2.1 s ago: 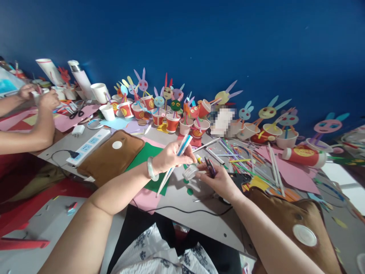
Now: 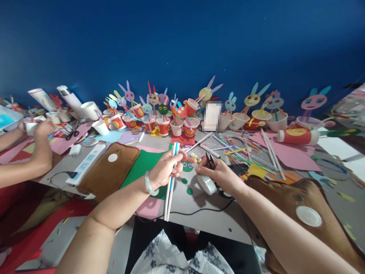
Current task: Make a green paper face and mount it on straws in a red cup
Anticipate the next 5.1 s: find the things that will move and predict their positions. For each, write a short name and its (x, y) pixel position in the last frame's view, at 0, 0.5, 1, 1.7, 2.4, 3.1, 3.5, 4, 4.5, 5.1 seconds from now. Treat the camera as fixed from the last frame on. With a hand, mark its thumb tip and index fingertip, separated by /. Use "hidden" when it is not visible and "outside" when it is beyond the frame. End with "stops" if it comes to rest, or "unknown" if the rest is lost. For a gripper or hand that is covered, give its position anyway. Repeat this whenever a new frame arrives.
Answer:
bundle of white and blue straws: (172, 180) (172, 179) (171, 181) (179, 189) (180, 190) (179, 192) (180, 194) (179, 193) (179, 194) (181, 196)
roll of clear tape: (206, 184) (206, 186) (217, 195) (203, 165) (204, 180) (204, 180) (204, 180) (209, 173) (215, 183) (215, 187)
dark thread snips: (210, 162) (213, 162) (220, 168) (226, 163) (217, 170) (217, 169) (216, 171) (219, 164) (216, 167) (214, 170)
left hand: (185, 154)/(184, 157) (185, 154)/(184, 156) (186, 154)/(184, 157) (197, 166)/(196, 170) (194, 162)/(195, 170) (195, 165)/(195, 169) (195, 166)/(196, 170) (197, 166)/(196, 173) (200, 169)/(197, 177) (201, 173)/(198, 183)
right hand: (194, 167)/(200, 170) (196, 170)/(199, 173) (202, 177)/(205, 180) (209, 167)/(210, 171) (202, 175)/(205, 178) (201, 174)/(205, 178) (201, 175)/(205, 179) (204, 167)/(204, 170) (201, 171)/(203, 176) (197, 175)/(203, 181)

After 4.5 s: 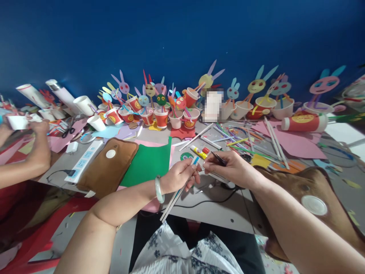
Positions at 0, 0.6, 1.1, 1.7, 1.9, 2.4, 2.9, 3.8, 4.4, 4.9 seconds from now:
left hand: (201, 163)/(198, 171) (202, 167)/(199, 177) (203, 169)/(200, 179) (202, 169)/(202, 177) (203, 169)/(203, 176) (203, 165)/(197, 173) (202, 164)/(201, 172) (203, 169)/(204, 182) (203, 170)/(204, 182) (198, 163)/(200, 173)
right hand: (202, 165)/(205, 169) (198, 168)/(204, 174) (198, 165)/(209, 174) (195, 164)/(211, 172) (195, 164)/(212, 171) (197, 168)/(202, 168) (202, 171)/(197, 158) (204, 170)/(199, 162) (204, 171)/(197, 160) (199, 166)/(196, 155)

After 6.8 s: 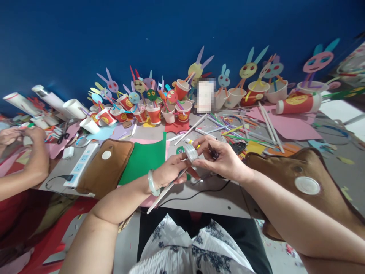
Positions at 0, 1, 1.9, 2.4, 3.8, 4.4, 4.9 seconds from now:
roll of clear tape: (191, 151) (194, 154) (201, 158) (199, 157) (197, 156) (196, 153) (194, 152)
dark thread snips: (213, 152) (224, 151) (224, 156) (219, 155) (216, 156) (211, 154) (212, 152)
left hand: (197, 158)/(200, 161) (194, 155)/(196, 160) (191, 152)/(192, 154) (188, 151)/(191, 152) (184, 147)/(182, 155) (180, 145)/(179, 155) (182, 145)/(185, 151)
right hand: (193, 162)/(198, 158) (201, 161)/(207, 152) (201, 162)/(210, 157) (196, 160)/(207, 156) (194, 161)/(201, 154) (191, 155)/(199, 153) (191, 153)/(198, 151)

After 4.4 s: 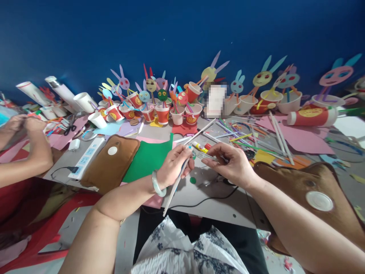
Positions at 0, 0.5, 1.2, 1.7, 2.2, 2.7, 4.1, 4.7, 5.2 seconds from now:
bundle of white and blue straws: (178, 180) (178, 181) (180, 182) (181, 184) (181, 184) (182, 184) (184, 186) (183, 186) (186, 187)
roll of clear tape: (206, 157) (204, 156) (200, 151) (197, 150) (197, 147) (196, 147) (203, 151) (201, 150) (205, 152)
dark thread snips: (223, 159) (224, 157) (203, 178) (198, 168) (197, 167) (196, 168) (204, 164) (223, 152) (215, 156)
left hand: (192, 148)/(189, 157) (194, 148)/(195, 154) (189, 143)/(194, 145) (186, 143)/(193, 145) (185, 144)/(194, 144) (186, 145)/(194, 142) (193, 149)/(198, 151) (193, 149)/(199, 144) (197, 155)/(204, 147)
right hand: (202, 159)/(209, 157) (201, 157)/(208, 155) (197, 164)/(203, 185) (196, 158)/(194, 174) (196, 157)/(192, 171) (194, 159)/(192, 171) (202, 152)/(199, 166) (201, 155)/(219, 159) (201, 157)/(209, 155)

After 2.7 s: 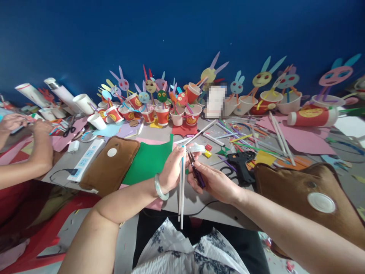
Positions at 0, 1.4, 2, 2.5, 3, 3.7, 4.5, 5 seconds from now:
roll of clear tape: (196, 148) (204, 153) (202, 151) (205, 154) (204, 153) (203, 152) (199, 154) (195, 154)
dark thread snips: (196, 170) (205, 166) (224, 154) (216, 157) (218, 152) (217, 153) (215, 157) (211, 161)
left hand: (186, 146)/(194, 144) (193, 150)/(198, 153) (193, 151)/(200, 145) (197, 156)/(204, 149) (198, 157)/(204, 148) (196, 153)/(203, 148) (191, 148)/(200, 151) (183, 142)/(192, 148)
right hand: (194, 161)/(192, 173) (203, 154)/(200, 168) (202, 156)/(220, 160) (201, 159)/(210, 157) (206, 153)/(206, 155) (209, 155)/(206, 155) (210, 157)/(205, 158) (209, 162)/(199, 155)

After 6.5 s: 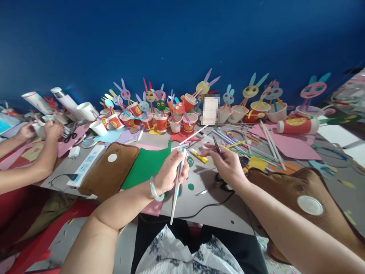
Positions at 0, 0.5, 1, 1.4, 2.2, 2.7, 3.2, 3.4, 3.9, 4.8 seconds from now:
bundle of white and blue straws: (178, 185) (186, 189) (187, 191) (189, 193) (195, 185) (199, 177) (171, 145) (174, 147) (183, 147) (183, 152)
dark thread snips: (217, 148) (218, 161) (217, 163) (215, 158) (220, 150) (220, 148) (220, 150) (213, 152) (207, 161) (203, 165)
left hand: (185, 150)/(184, 158) (194, 162)/(194, 166) (199, 166)/(192, 170) (203, 171)/(194, 173) (206, 178)/(202, 184) (206, 181)/(202, 187) (178, 143)/(180, 147) (180, 143)/(183, 148) (188, 151)/(190, 154) (186, 151)/(189, 154)
right hand: (210, 149)/(203, 146) (204, 162)/(198, 163) (200, 164)/(197, 165) (201, 161)/(208, 171) (206, 151)/(213, 161) (207, 152)/(208, 156) (206, 152)/(208, 156) (201, 155)/(204, 160) (193, 165)/(204, 167) (192, 169)/(200, 170)

